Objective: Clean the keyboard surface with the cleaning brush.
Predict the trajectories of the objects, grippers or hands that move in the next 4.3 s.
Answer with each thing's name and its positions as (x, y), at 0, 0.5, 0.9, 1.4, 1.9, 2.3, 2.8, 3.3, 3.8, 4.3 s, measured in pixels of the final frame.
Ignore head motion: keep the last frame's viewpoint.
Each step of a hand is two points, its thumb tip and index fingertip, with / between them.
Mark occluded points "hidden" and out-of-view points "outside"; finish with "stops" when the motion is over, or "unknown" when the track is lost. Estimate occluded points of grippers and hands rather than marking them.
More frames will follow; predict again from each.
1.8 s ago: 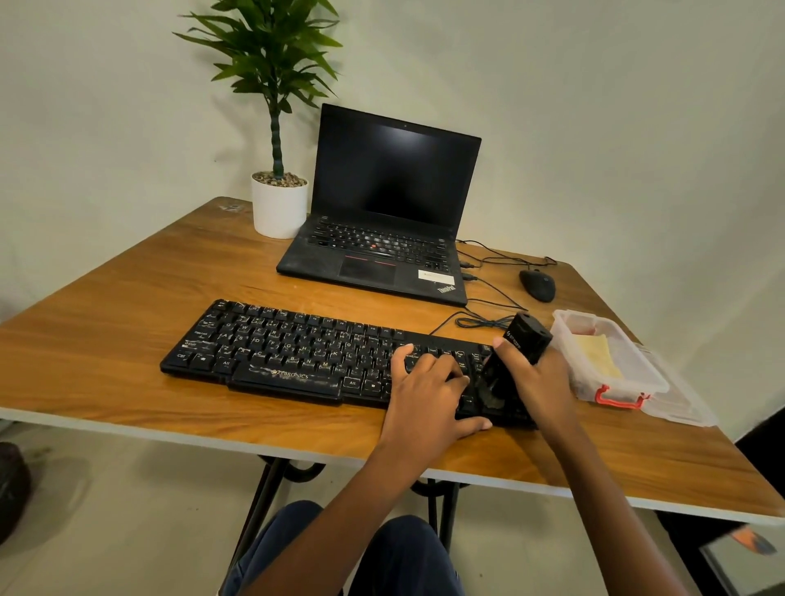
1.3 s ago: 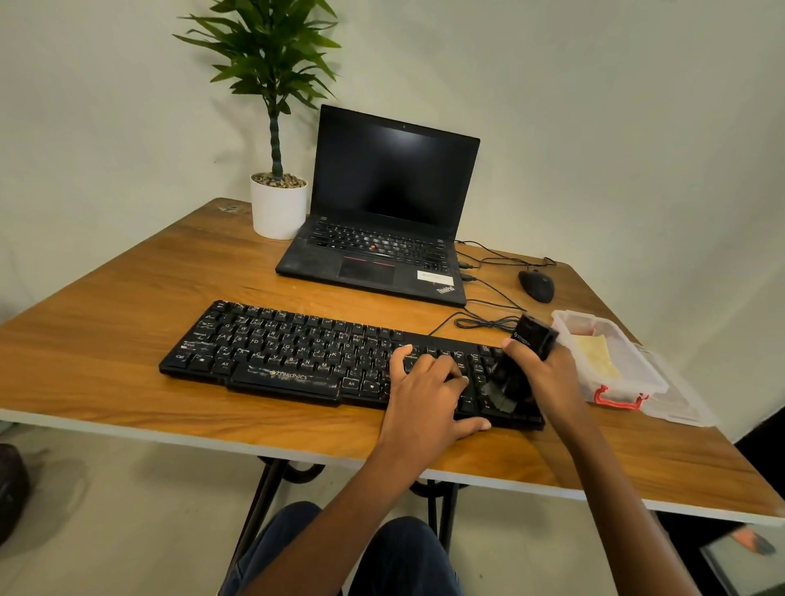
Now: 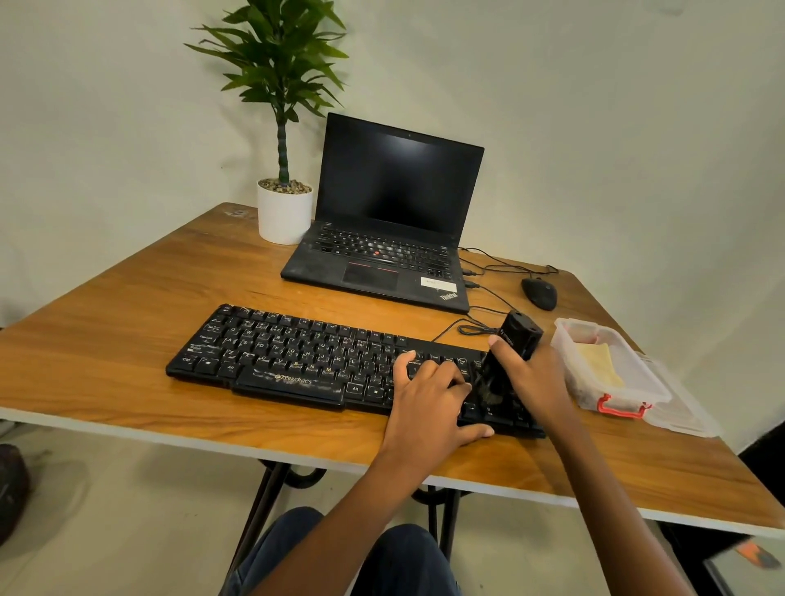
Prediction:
black cleaning brush: (507, 354) (516, 347) (501, 338) (512, 352) (504, 337) (500, 331) (494, 326) (523, 368) (540, 380) (539, 327)
right hand: (491, 333)/(496, 343) (499, 321)/(503, 328) (483, 318)/(487, 333) (495, 327)/(499, 337) (489, 310)/(492, 328) (487, 308)/(487, 318) (484, 302)/(484, 312) (506, 342)/(511, 343) (518, 355)/(525, 355) (522, 313)/(528, 316)

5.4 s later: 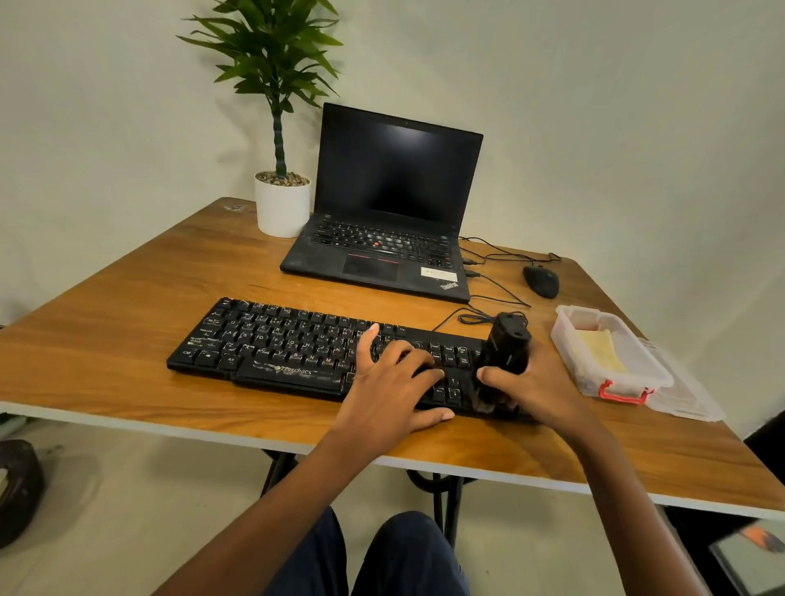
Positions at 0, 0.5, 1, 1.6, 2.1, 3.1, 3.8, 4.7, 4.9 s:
black cleaning brush: (502, 359) (490, 367) (485, 350) (479, 349) (459, 358) (461, 346) (506, 356) (485, 318) (484, 326)
right hand: (471, 364)/(486, 339) (464, 370)/(472, 346) (460, 349)/(471, 336) (450, 345)/(465, 332) (431, 358)/(448, 336) (433, 349)/(447, 332) (476, 357)/(493, 347) (459, 320)/(474, 307) (460, 327)/(474, 317)

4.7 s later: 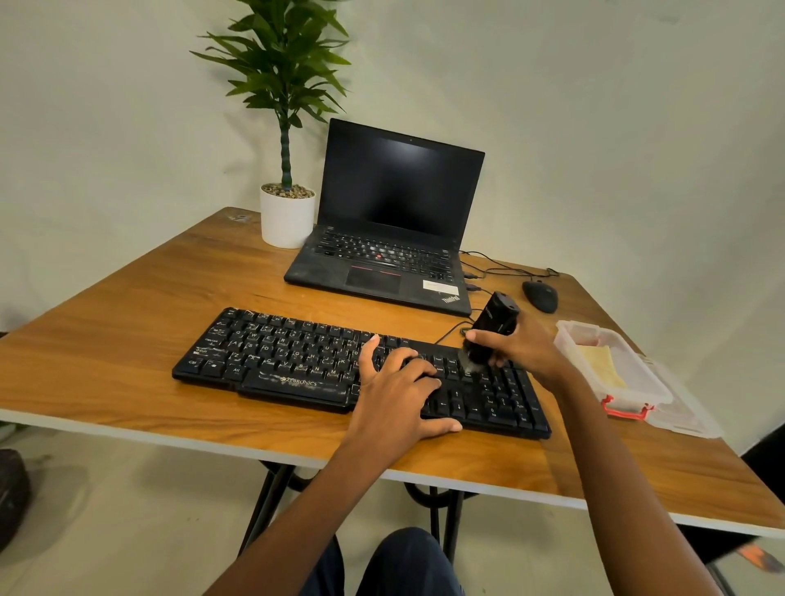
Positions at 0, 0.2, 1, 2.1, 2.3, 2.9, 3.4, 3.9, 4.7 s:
black cleaning brush: (488, 332) (488, 340) (488, 349) (475, 322) (477, 338) (480, 328) (476, 339) (468, 337) (465, 331)
right hand: (463, 334)/(478, 321) (464, 341)/(477, 331) (464, 342)/(479, 333) (451, 328)/(462, 310) (454, 341)/(460, 336) (452, 327)/(466, 314) (447, 331)/(459, 331) (442, 329)/(455, 328) (439, 332)/(453, 321)

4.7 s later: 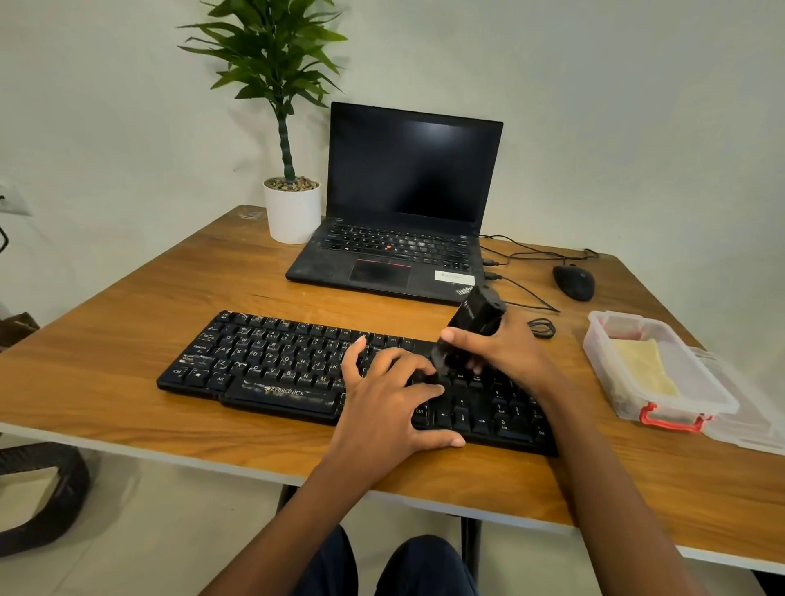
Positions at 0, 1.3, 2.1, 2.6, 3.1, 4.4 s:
black cleaning brush: (467, 331) (480, 316) (549, 344) (538, 367) (499, 367) (457, 365)
left hand: (473, 431)/(446, 395) (473, 432)/(446, 396) (473, 432)/(444, 395) (470, 435)/(438, 396) (402, 423)/(384, 372) (390, 419)/(376, 379)
right hand: (437, 332)/(454, 319) (446, 324)/(469, 300) (514, 340)/(528, 327) (510, 359)/(522, 354) (465, 359)/(484, 350) (426, 364)/(436, 354)

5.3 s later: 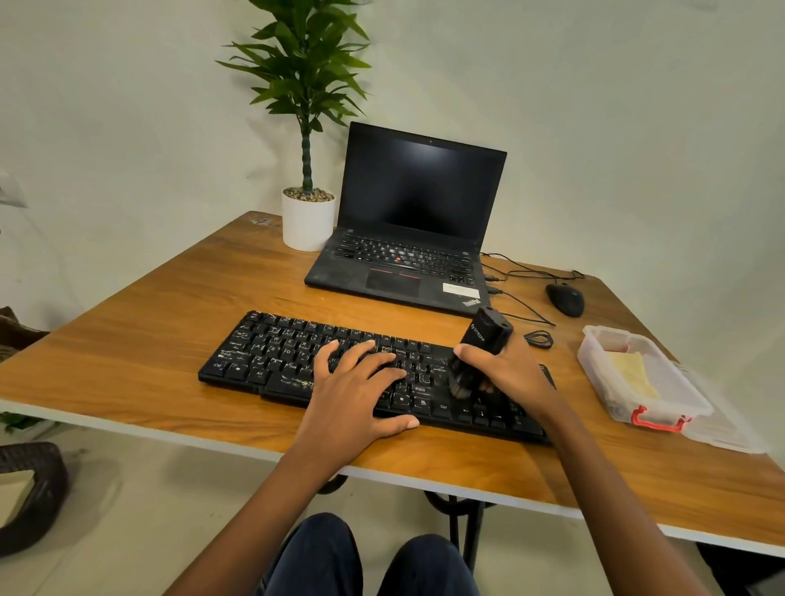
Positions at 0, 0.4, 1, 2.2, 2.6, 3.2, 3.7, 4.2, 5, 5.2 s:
black cleaning brush: (478, 350) (472, 343) (471, 343) (455, 330) (447, 321) (457, 323) (444, 312) (442, 312) (424, 313) (425, 311)
right hand: (452, 346)/(462, 345) (447, 340)/(457, 343) (449, 335)/(460, 338) (432, 329)/(444, 325) (425, 321)/(437, 321) (435, 322)/(443, 321) (426, 306)/(433, 312) (422, 304)/(430, 307) (405, 306)/(415, 308) (404, 302)/(412, 306)

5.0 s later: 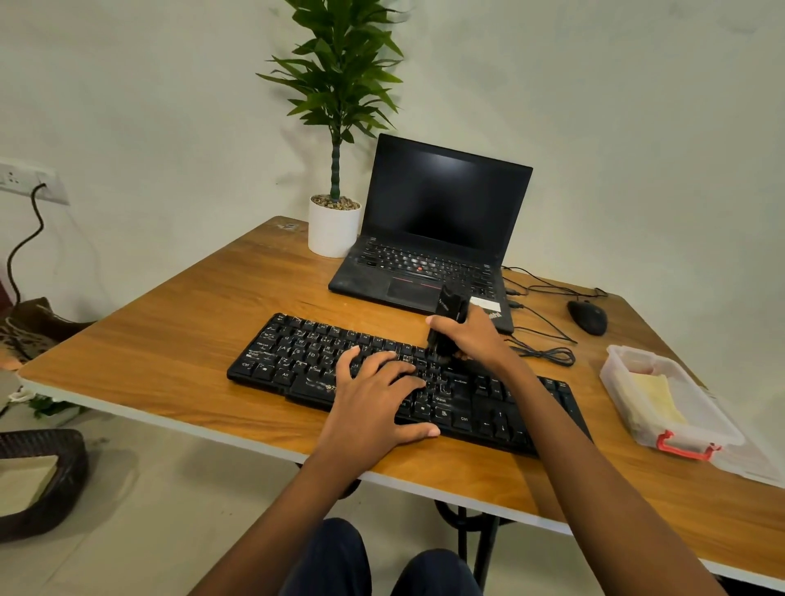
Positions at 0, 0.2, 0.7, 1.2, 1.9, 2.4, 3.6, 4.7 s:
black cleaning brush: (446, 323) (448, 321) (450, 324) (455, 334) (444, 338) (451, 339) (459, 346) (473, 369)
right hand: (428, 315)/(438, 318) (427, 312)/(434, 316) (430, 314)/(438, 319) (432, 328)/(440, 328) (423, 332)/(433, 331) (429, 334)/(441, 336) (432, 345)/(445, 347) (448, 372)/(457, 348)

